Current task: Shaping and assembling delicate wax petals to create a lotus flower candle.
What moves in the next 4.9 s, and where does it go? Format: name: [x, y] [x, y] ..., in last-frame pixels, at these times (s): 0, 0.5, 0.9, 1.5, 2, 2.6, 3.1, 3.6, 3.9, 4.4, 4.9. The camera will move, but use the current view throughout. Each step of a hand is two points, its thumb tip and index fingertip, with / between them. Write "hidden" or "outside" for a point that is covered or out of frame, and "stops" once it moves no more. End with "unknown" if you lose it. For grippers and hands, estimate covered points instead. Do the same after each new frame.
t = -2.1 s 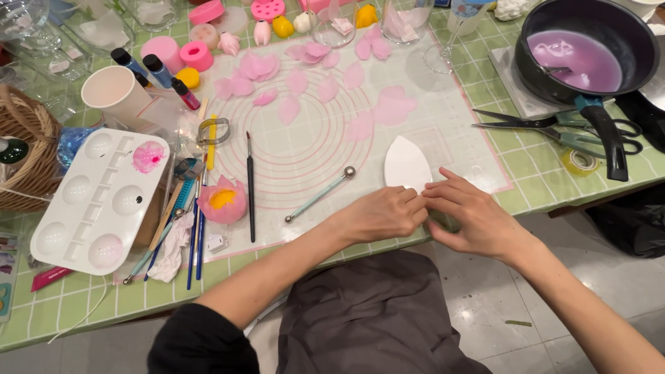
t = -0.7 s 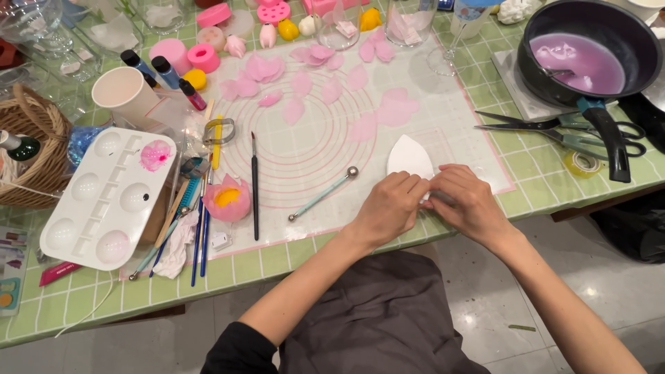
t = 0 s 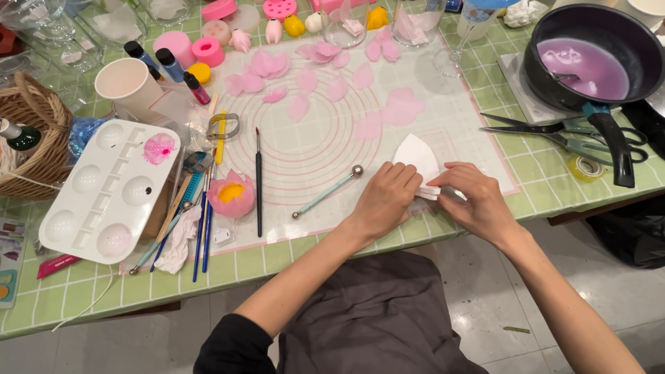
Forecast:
left hand: [403, 199]/[410, 188] [399, 189]/[407, 184] [408, 202]/[409, 177] [404, 191]/[409, 178] [401, 186]/[412, 178] [401, 184]/[404, 181] [403, 183]/[411, 171] [411, 186]/[411, 176] [412, 188]/[411, 177] [406, 185]/[406, 182] [428, 195]/[423, 190]
right hand: [441, 195]/[436, 183] [435, 195]/[430, 180] [436, 188]/[428, 177] [438, 192]/[427, 178] [436, 195]/[427, 172] [445, 191]/[425, 174] [442, 188]/[421, 169] [439, 184]/[421, 167] [442, 186]/[421, 168] [438, 188]/[433, 174] [437, 201]/[436, 186]

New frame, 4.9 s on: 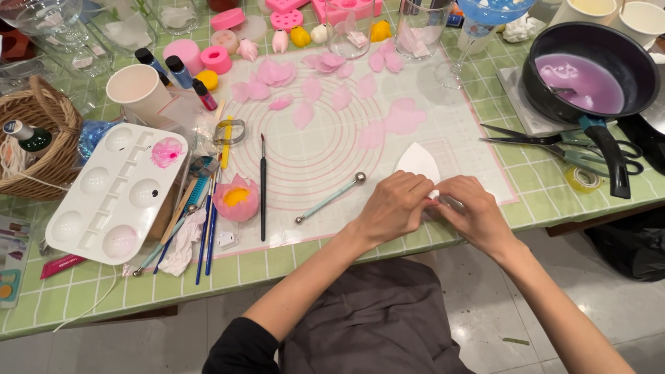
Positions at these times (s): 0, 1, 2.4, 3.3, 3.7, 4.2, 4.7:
white leaf-shaped veiner mold, upper half: [419, 169] hidden [477, 182] stops
white leaf-shaped veiner mold, lower half: [425, 189] [424, 185] [411, 173] stops
teal metal ball tool: [330, 198] [330, 198] [330, 198] [401, 201] [407, 196] [410, 198] [404, 194]
thin pink wax petal: hidden [421, 192] [420, 172] [435, 196] [433, 197] [441, 199] [441, 197]
left hand: [428, 201]/[424, 195] [432, 150]/[427, 150] [424, 176]/[424, 169] [398, 211]/[387, 205] [405, 201]/[401, 204] [409, 207]/[394, 204] [403, 195]/[390, 202]
right hand: [437, 207]/[436, 191] [430, 217]/[421, 208] [491, 152]/[424, 146] [495, 155]/[411, 134] [499, 163]/[419, 140] [494, 157]/[436, 137] [488, 158]/[430, 140]

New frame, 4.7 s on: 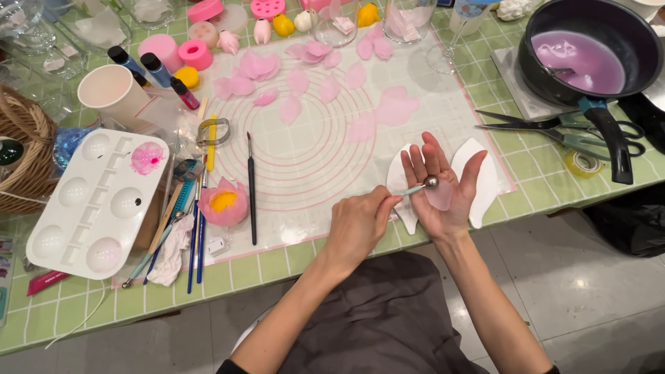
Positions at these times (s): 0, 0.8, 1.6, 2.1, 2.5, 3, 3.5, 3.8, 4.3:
teal metal ball tool: [400, 195] [397, 202] [413, 214] [412, 206] [413, 209] [407, 208] [366, 179] [335, 189] [324, 195]
thin pink wax petal: [439, 194] [434, 195] [436, 192] [435, 194] [438, 193] [437, 194] [437, 196] [435, 194] [385, 152]
left hand: [399, 197]/[386, 204] [397, 206]/[381, 211] [409, 220]/[402, 221] [410, 210]/[399, 214] [414, 216]/[402, 215] [405, 214]/[395, 213] [366, 186]/[355, 184] [339, 194]/[330, 185] [380, 145]/[375, 144]
right hand: [488, 154]/[426, 135] [496, 158]/[432, 130] [501, 155]/[422, 129] [499, 156]/[415, 133] [498, 155]/[426, 133] [501, 155]/[430, 128] [499, 156]/[430, 121] [498, 151]/[425, 114] [406, 142]/[381, 121]

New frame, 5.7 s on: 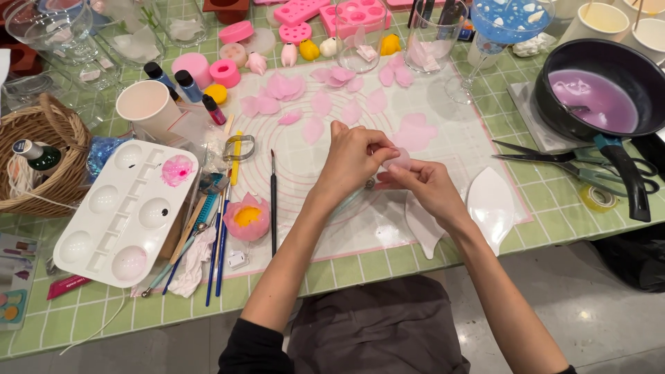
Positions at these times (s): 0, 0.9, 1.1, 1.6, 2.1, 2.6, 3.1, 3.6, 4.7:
thin pink wax petal: [398, 161] [386, 167] [384, 169] [385, 167] [387, 172] [387, 169] [387, 172] [383, 169] [393, 169]
left hand: [395, 154]/[393, 154] [378, 158]/[386, 152] [378, 163]/[388, 155] [377, 153]/[384, 152] [380, 153]/[386, 155] [378, 152]/[386, 148] [379, 154]/[384, 155] [381, 156]/[382, 152] [385, 171]/[387, 160]
right hand: [394, 169]/[381, 169] [393, 172]/[380, 173] [391, 173]/[379, 173] [393, 172]/[379, 173] [392, 166]/[376, 170] [393, 165]/[377, 167] [392, 165]/[378, 168] [392, 168]/[396, 151] [406, 159]/[406, 146]

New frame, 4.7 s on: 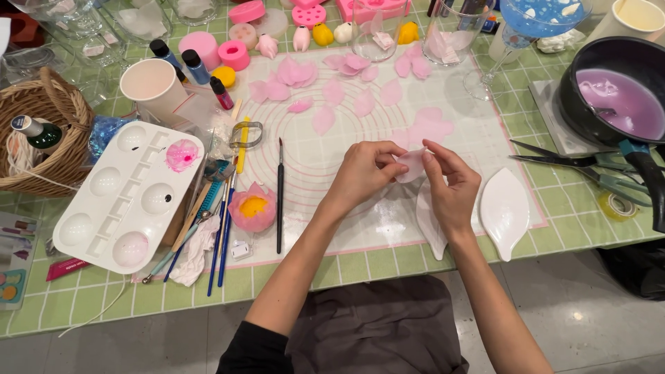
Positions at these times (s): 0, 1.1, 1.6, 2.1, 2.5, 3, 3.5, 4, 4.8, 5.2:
thin pink wax petal: [410, 166] [422, 173] [421, 171] [411, 173] [408, 175] [405, 167] [401, 178] [350, 140] [350, 132] hidden
left hand: [403, 168]/[405, 156] [417, 171]/[416, 164] [411, 169]/[408, 168] [401, 170]/[398, 172] [398, 174]/[394, 179] [396, 165]/[392, 169] [408, 163]/[404, 162] [344, 123]/[342, 120] [355, 119]/[351, 117] [387, 147]/[388, 142]
right hand: [425, 157]/[426, 142] [449, 150]/[429, 153] [446, 151]/[431, 144] [436, 155]/[428, 150] [432, 159]/[427, 156] [426, 164]/[427, 147] [415, 169]/[415, 156] [427, 163]/[422, 149] [456, 195]/[454, 181] [458, 197]/[454, 186]

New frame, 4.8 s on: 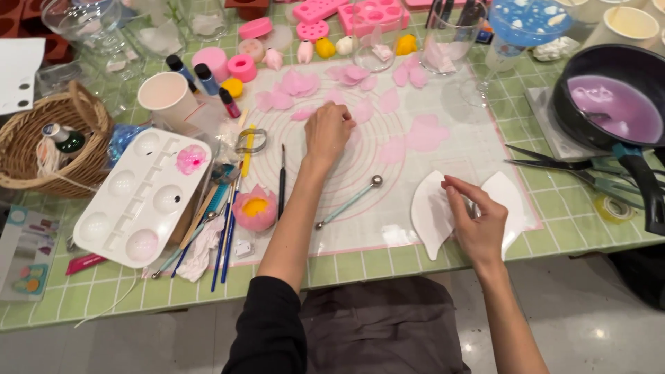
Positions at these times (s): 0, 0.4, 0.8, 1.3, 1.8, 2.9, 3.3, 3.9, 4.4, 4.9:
thin pink wax petal: [392, 150] [392, 150] [392, 150] [392, 150] [394, 151] [433, 186] [435, 214] [432, 213] [448, 214] [434, 213]
left hand: [354, 122]/[351, 121] [385, 148]/[386, 143] [379, 166]/[372, 155] [374, 165]/[378, 153] [378, 171]/[373, 157] [419, 168]/[421, 168] [436, 200]/[443, 195] [428, 199]/[436, 195] [456, 194]/[447, 183] [433, 202]/[425, 200]
right hand: [450, 191]/[448, 177] [452, 193]/[448, 182] [451, 195]/[448, 183] [452, 194]/[448, 183] [450, 194]/[447, 184] [451, 194]/[461, 164] [452, 222]/[451, 214] [477, 242]/[498, 222] [455, 226]/[454, 219] [486, 243]/[507, 219]

